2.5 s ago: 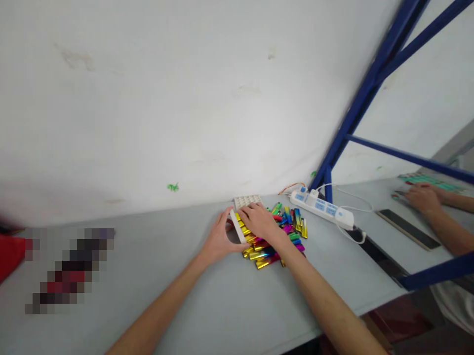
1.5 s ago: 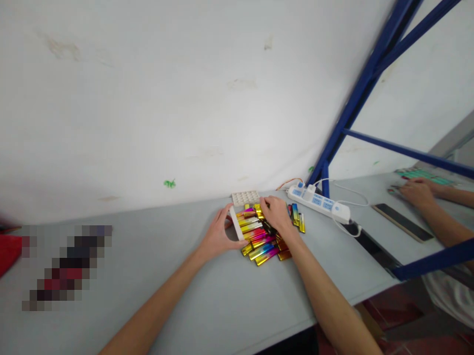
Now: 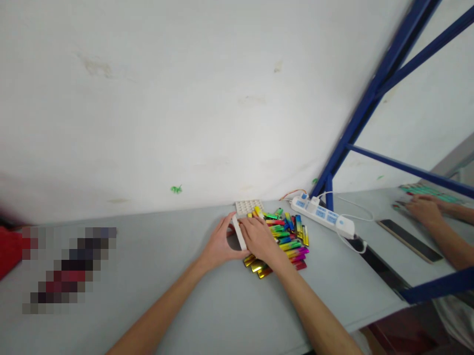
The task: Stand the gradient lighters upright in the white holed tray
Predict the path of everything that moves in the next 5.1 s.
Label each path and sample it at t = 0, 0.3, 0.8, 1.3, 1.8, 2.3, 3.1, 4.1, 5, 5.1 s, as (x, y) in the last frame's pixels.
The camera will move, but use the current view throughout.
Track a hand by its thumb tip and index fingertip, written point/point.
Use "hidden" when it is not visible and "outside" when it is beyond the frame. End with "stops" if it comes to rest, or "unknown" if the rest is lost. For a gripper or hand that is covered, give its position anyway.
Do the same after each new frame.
white holed tray: (239, 233) (239, 233) (240, 235) (240, 235) (234, 234) (234, 235) (222, 230) (210, 217) (212, 211) (212, 211)
left hand: (249, 252)/(238, 214) (249, 252)/(238, 214) (250, 252)/(238, 214) (249, 254)/(237, 213) (242, 252)/(232, 212) (240, 252)/(234, 216) (225, 242)/(220, 212) (199, 230)/(197, 216) (236, 213)/(237, 210) (237, 213)/(237, 211)
right hand: (240, 228)/(234, 228) (239, 227)/(239, 231) (247, 223)/(246, 225) (245, 225)/(240, 223) (245, 227)/(243, 229) (236, 236)/(234, 234) (231, 247)/(231, 236) (233, 247)/(233, 232) (236, 233)/(236, 227) (236, 232)/(236, 224)

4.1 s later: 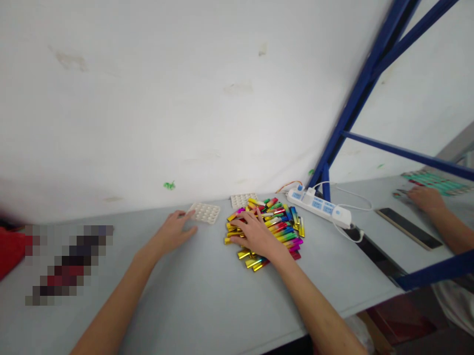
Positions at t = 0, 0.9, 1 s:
left hand: (196, 225)/(194, 212) (233, 208)/(233, 204) (233, 208)/(234, 206)
right hand: (228, 240)/(228, 226) (231, 226)/(232, 221) (231, 226)/(231, 218)

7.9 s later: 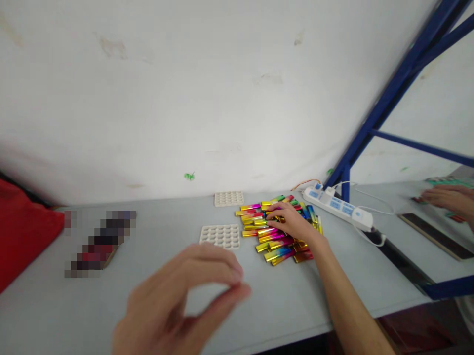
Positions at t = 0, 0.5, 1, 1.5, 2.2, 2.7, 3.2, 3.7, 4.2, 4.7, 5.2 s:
green-gold gradient lighter: hidden (267, 207) (259, 218) (237, 204) (240, 210) (239, 208) (229, 216) (215, 220) (211, 219) stops
magenta-gold gradient lighter: hidden hidden hidden hidden hidden hidden hidden hidden hidden (273, 207) (243, 197)
left hand: (226, 288)/(233, 285) (199, 210)/(185, 230) (205, 248)/(205, 221) (206, 246)/(210, 214) (209, 246)/(216, 216) (208, 248)/(220, 218) (217, 245)/(213, 211) (215, 249)/(212, 212) (215, 248)/(212, 221) (217, 249)/(216, 227) (217, 250)/(217, 227)
right hand: (266, 222)/(265, 222) (270, 206)/(268, 213) (256, 203)/(261, 214) (235, 188)/(240, 213) (237, 198)/(242, 218) (238, 194)/(240, 215) (227, 211)/(229, 213) (216, 221)/(218, 219) (227, 218)/(224, 209) (271, 209)/(271, 209) (241, 193)/(244, 198)

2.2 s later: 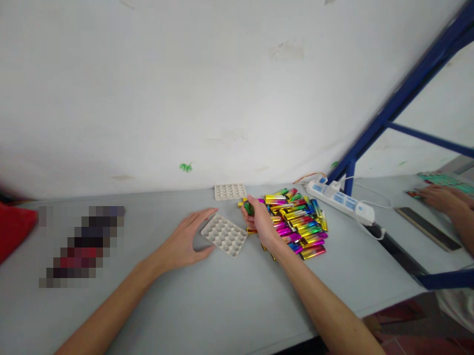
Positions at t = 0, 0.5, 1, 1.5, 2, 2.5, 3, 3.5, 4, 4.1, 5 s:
green-gold gradient lighter: (248, 208) (248, 206) (236, 215) (218, 218) (214, 217) stops
magenta-gold gradient lighter: hidden hidden hidden hidden hidden (275, 201) (249, 193) (240, 208) (242, 217) (242, 216) (221, 223)
left hand: (210, 244)/(216, 211) (209, 246)/(222, 214) (219, 242)/(213, 206) (216, 247)/(212, 207) (216, 245)/(212, 216) (218, 246)/(216, 223) stops
right hand: (242, 193)/(247, 215) (244, 189)/(245, 212) (231, 207)/(232, 209) (218, 217)/(219, 215) (229, 214)/(225, 204) (273, 203)/(273, 202) (246, 188)/(248, 192) (229, 202)/(233, 217) (229, 215)/(237, 226) (229, 214)/(236, 225) (215, 226)/(219, 225)

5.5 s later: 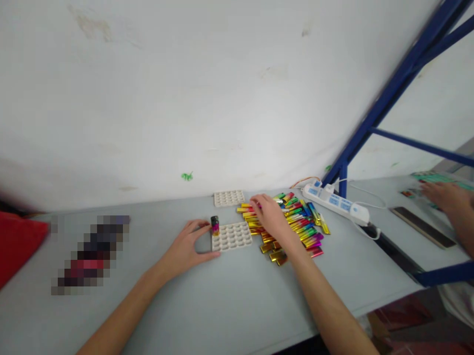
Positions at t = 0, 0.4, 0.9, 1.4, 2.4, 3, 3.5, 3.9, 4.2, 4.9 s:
silver-gold gradient lighter: hidden (270, 201) (242, 206) (241, 216) (224, 232) (217, 234) (214, 230) stops
silver-gold gradient lighter: hidden hidden hidden hidden hidden hidden (278, 209) (273, 198) (264, 196) (245, 209)
right hand: (252, 202)/(246, 204) (271, 204)/(269, 203) (239, 198)/(241, 205) (232, 211)/(243, 229) (221, 229)/(226, 237) (213, 239)/(220, 236) (277, 208)/(274, 207) (271, 199)/(271, 200) (264, 183)/(264, 194) (238, 203)/(246, 220)

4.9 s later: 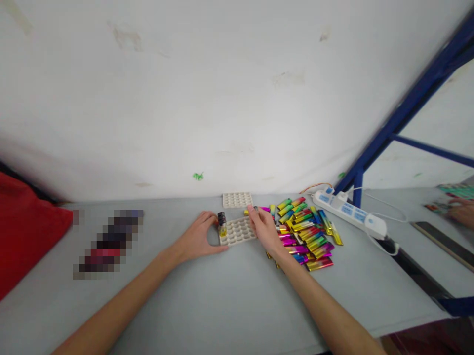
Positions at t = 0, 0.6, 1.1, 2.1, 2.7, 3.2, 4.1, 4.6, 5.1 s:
silver-gold gradient lighter: (253, 211) (253, 215) (234, 231) (225, 235) stops
red-gold gradient lighter: hidden hidden hidden (260, 220) (260, 220) (264, 221) (244, 220) (243, 231) (252, 227)
right hand: (247, 205)/(254, 223) (244, 213)/(248, 223) (229, 228)/(236, 238) (221, 241)/(227, 239) (261, 219)/(257, 216) (263, 222)/(259, 217) (243, 220)/(244, 215) (244, 220)/(239, 218) (250, 205)/(251, 233)

